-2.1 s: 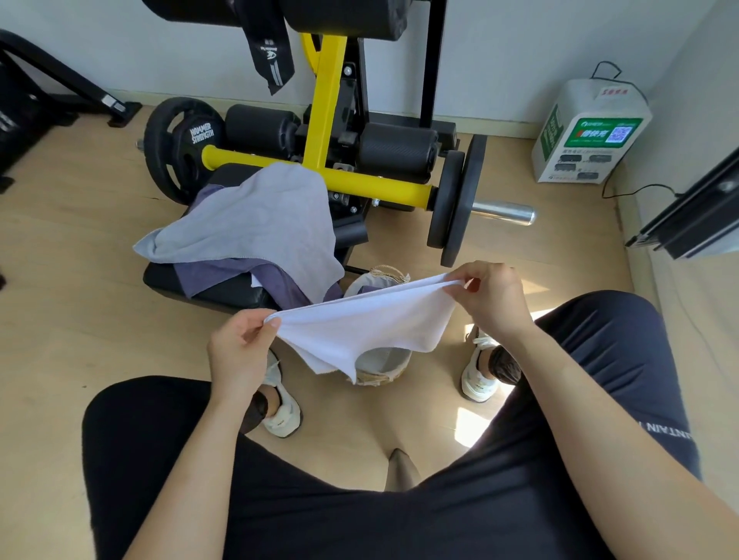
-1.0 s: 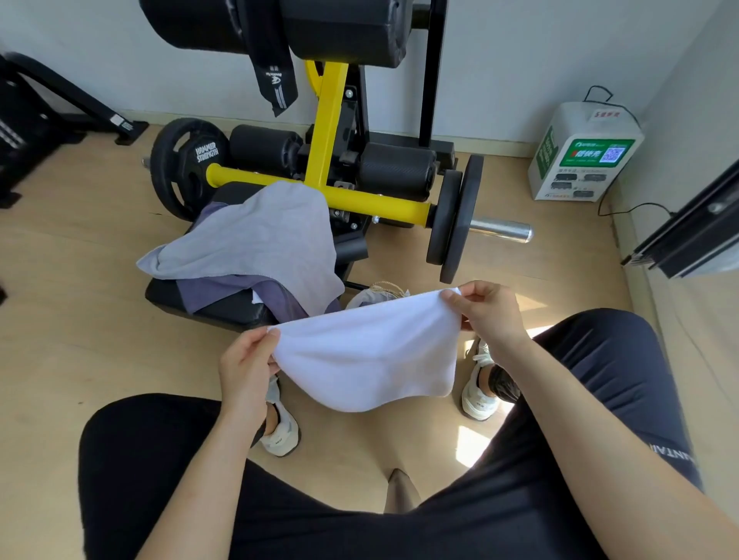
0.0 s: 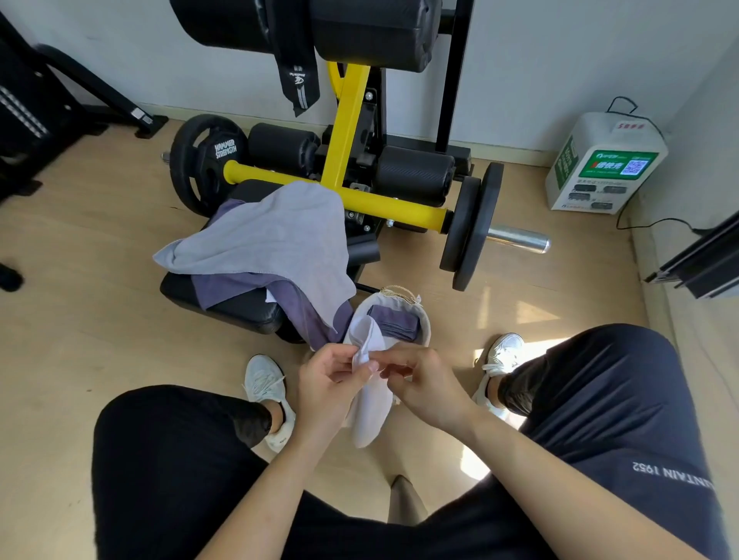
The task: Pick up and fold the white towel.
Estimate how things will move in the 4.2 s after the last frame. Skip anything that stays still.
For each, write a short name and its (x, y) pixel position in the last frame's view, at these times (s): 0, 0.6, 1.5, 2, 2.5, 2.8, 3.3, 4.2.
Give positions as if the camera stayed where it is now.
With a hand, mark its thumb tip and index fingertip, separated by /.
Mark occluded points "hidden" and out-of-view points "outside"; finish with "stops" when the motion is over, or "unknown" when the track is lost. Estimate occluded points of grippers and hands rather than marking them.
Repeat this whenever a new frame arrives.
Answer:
white towel: (371, 387) (373, 401) (394, 394) (362, 359) (329, 336) (349, 349) (374, 353) (368, 359)
left hand: (372, 366)/(364, 355) (352, 379)/(352, 376) (381, 368)/(376, 369) (322, 326)/(326, 327) (252, 291)/(261, 296) (267, 323)/(273, 323) (351, 350)/(353, 340) (359, 344)/(351, 331)
right hand: (393, 375)/(366, 360) (405, 381)/(402, 367) (393, 362)/(391, 348) (400, 380)/(406, 371) (411, 364)/(411, 358) (426, 324)/(429, 326) (398, 336)/(395, 328) (395, 348)/(395, 303)

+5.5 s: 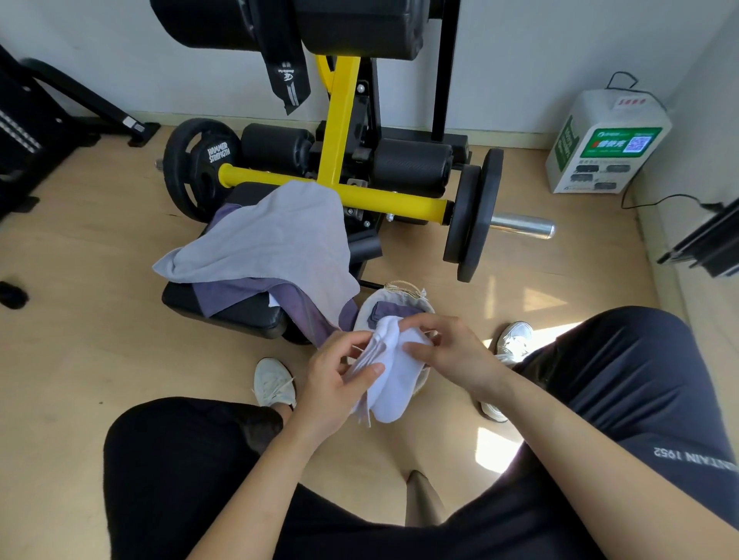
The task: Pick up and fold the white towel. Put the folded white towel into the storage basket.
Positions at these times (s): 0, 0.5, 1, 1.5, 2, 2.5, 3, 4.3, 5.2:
white towel: (390, 367) (390, 358) (397, 337) (383, 367) (370, 349) (366, 342) (389, 363) (400, 347) (399, 341)
left hand: (379, 365)/(377, 338) (389, 395)/(375, 338) (367, 362)/(364, 334) (364, 346)/(363, 346) (369, 345)/(359, 339) (358, 350)/(350, 312) (379, 357)/(390, 329) (388, 334)/(371, 331) (413, 341)/(381, 323)
right hand: (406, 342)/(396, 331) (415, 325)/(420, 321) (431, 313)/(428, 315) (403, 356)/(402, 333) (385, 389)/(369, 385) (385, 331)/(389, 292) (410, 343)/(397, 328) (425, 346)/(426, 328) (424, 355)/(422, 332)

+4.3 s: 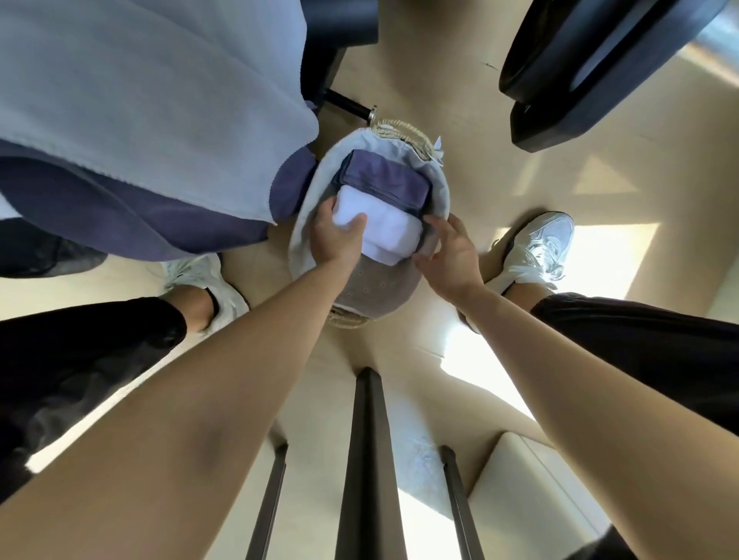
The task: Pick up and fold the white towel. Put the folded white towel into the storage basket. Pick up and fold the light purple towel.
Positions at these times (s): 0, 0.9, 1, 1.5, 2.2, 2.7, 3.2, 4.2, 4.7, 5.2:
white towel: (379, 226) (379, 219) (378, 223) (360, 240) stops
light purple towel: (162, 98) (162, 98) (162, 98) (162, 98) outside outside outside (402, 246) (347, 333) (348, 358)
left hand: (362, 214)/(335, 201) (401, 234)/(355, 191) (396, 242)/(358, 201) (275, 271)/(278, 255) outside outside outside outside outside/(307, 506) (226, 428)/(232, 441)
right hand: (418, 252)/(426, 219) (413, 265)/(419, 222) (413, 262)/(423, 218) (328, 203)/(327, 176) (182, 172)/(187, 169) unknown

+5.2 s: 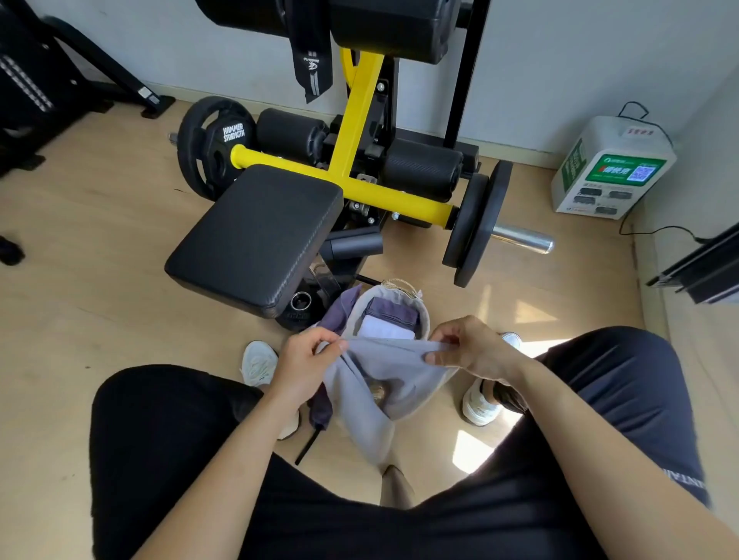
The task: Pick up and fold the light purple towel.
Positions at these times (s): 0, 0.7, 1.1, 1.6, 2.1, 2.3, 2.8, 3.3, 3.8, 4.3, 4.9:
light purple towel: (379, 381) (374, 367) (366, 370) (371, 381) (363, 364) (353, 349) (355, 338) (380, 326) (388, 322) (376, 333) (376, 342)
left hand: (341, 342)/(343, 347) (341, 334)/(340, 336) (364, 338)/(368, 332) (378, 350)/(380, 338) (347, 330)/(352, 327) (306, 311)/(311, 308) (265, 301)/(270, 298) (280, 305)/(287, 304) (289, 307)/(297, 302) (289, 308)/(295, 305) (365, 333)/(367, 332)
right hand: (426, 360)/(433, 358) (407, 331)/(404, 331) (396, 358)/(376, 338) (384, 348)/(388, 346) (391, 371)/(395, 362) (417, 360)/(416, 356) (443, 342)/(443, 340) (472, 291)/(462, 287) (477, 282)/(474, 275) (461, 287)/(465, 294) (391, 331)/(394, 334)

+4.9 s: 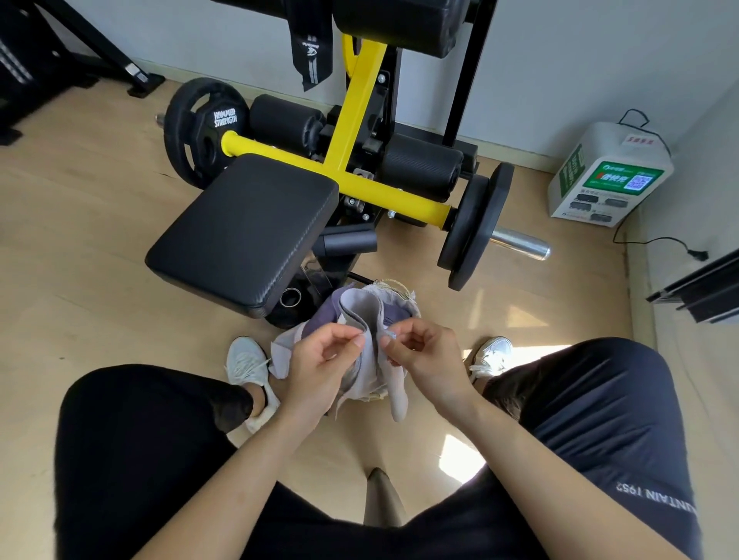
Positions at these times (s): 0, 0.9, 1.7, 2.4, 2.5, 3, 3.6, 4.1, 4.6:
light purple towel: (369, 352) (365, 362) (371, 357) (349, 345) (339, 339) (342, 327) (367, 338) stops
left hand: (358, 340)/(359, 339) (347, 340)/(345, 335) (378, 369)/(367, 330) (325, 314)/(326, 313) (291, 293)/(296, 295) (245, 291)/(246, 301) (323, 317)/(319, 319) (374, 352)/(356, 337) (345, 334)/(343, 323)
right hand: (385, 339)/(388, 343) (399, 350)/(397, 332) (384, 355)/(381, 325) (378, 368)/(394, 361) (394, 366)/(409, 359) (437, 310)/(442, 315) (416, 310)/(420, 315) (385, 343)/(374, 323) (391, 339)/(394, 295)

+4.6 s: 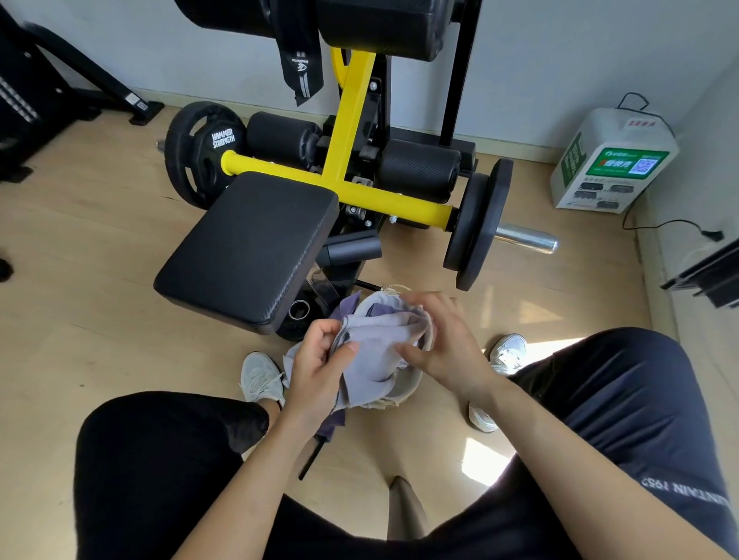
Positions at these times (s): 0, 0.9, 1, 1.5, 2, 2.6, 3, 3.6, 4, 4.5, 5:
light purple towel: (375, 352) (374, 378) (379, 367) (404, 328) (413, 324) (397, 385) (397, 377) (399, 361) (389, 368) (388, 380) (372, 354)
left hand: (354, 346)/(351, 335) (348, 332)/(348, 336) (351, 336)/(345, 326) (400, 365)/(383, 344) (342, 359)/(350, 345) (389, 389)/(377, 360) (381, 364)/(369, 342) (393, 375)/(401, 357) (385, 361)/(385, 332) (371, 394)/(368, 358) (353, 364)/(360, 334)
right hand: (400, 347)/(400, 303) (408, 364)/(385, 347) (411, 352)/(390, 332) (422, 318)/(424, 296) (431, 320)/(424, 296) (451, 369)/(407, 377) (430, 364)/(404, 344) (401, 341)/(412, 331) (422, 358)/(420, 337) (425, 394)/(409, 357) (392, 367)/(384, 334)

